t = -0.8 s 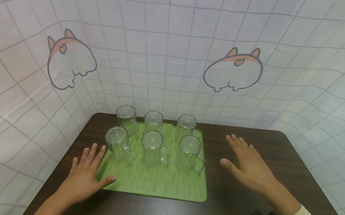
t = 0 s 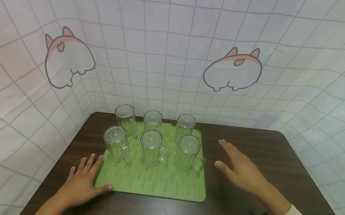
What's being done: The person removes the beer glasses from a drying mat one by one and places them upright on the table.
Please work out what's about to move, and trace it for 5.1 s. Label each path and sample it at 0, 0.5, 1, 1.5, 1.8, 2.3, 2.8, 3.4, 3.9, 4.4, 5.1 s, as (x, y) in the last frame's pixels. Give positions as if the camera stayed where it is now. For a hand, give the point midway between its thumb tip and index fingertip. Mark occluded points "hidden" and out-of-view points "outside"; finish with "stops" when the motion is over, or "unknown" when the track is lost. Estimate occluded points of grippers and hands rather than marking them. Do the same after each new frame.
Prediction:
right hand: (215, 149) (212, 151) (206, 155) (202, 159) (200, 161) (199, 162) (198, 162) (197, 165) (196, 168) (198, 168) (202, 168)

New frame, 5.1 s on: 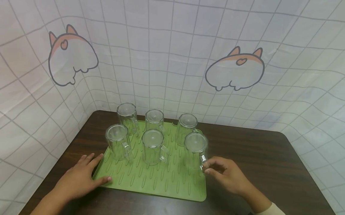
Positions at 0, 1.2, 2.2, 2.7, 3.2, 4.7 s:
left hand: (109, 164) (121, 137) (161, 148) (171, 149) (181, 149) (195, 149)

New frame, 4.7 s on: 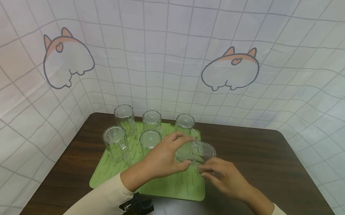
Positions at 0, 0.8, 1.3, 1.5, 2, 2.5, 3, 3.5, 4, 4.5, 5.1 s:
clear glass beer mug: (196, 152) (195, 142) (196, 140) (196, 139) (197, 139) (199, 139) (199, 139) (199, 140) (200, 141) (202, 143) (203, 143)
left hand: (192, 149) (184, 143) (182, 142) (183, 142) (184, 142) (183, 145) (183, 148) (184, 148) (186, 149) (188, 151) (189, 153)
right hand: (199, 171) (209, 157) (213, 153) (211, 155) (211, 156) (212, 154) (211, 154) (210, 157) (209, 158) (208, 158) (206, 162)

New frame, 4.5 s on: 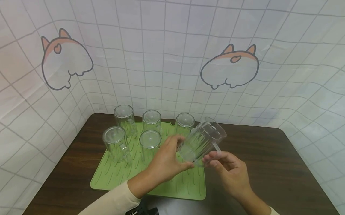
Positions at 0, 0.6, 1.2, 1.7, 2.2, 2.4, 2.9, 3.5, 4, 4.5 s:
clear glass beer mug: (202, 142) (203, 142) (205, 143) (212, 139) (221, 137) (225, 136) (234, 133) (245, 128) (253, 126) (260, 126)
left hand: (188, 150) (189, 152) (188, 151) (184, 159) (176, 169) (169, 173) (150, 174) (137, 172) (125, 173) (115, 170)
right hand: (208, 157) (206, 161) (208, 164) (216, 160) (225, 157) (228, 155) (237, 150) (246, 144) (255, 140) (261, 139)

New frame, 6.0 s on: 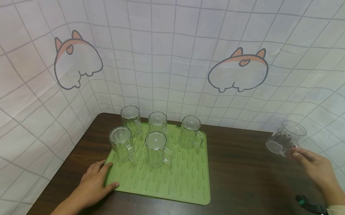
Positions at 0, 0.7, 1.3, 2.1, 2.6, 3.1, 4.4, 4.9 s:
clear glass beer mug: (285, 139) (290, 144) (293, 147) stops
right hand: (285, 149) (292, 156) (294, 159) (306, 148) (281, 141) (234, 143) (188, 151) (178, 153)

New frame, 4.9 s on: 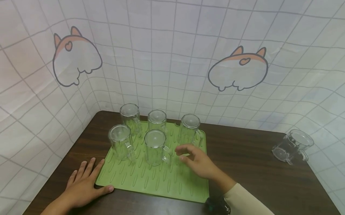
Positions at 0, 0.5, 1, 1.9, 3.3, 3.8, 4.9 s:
clear glass beer mug: (155, 148) (155, 148) (154, 148) (154, 150) (173, 147) (181, 147) (193, 148)
right hand: (177, 152) (171, 154) (168, 155) (165, 161) (180, 161) (187, 162) (200, 163)

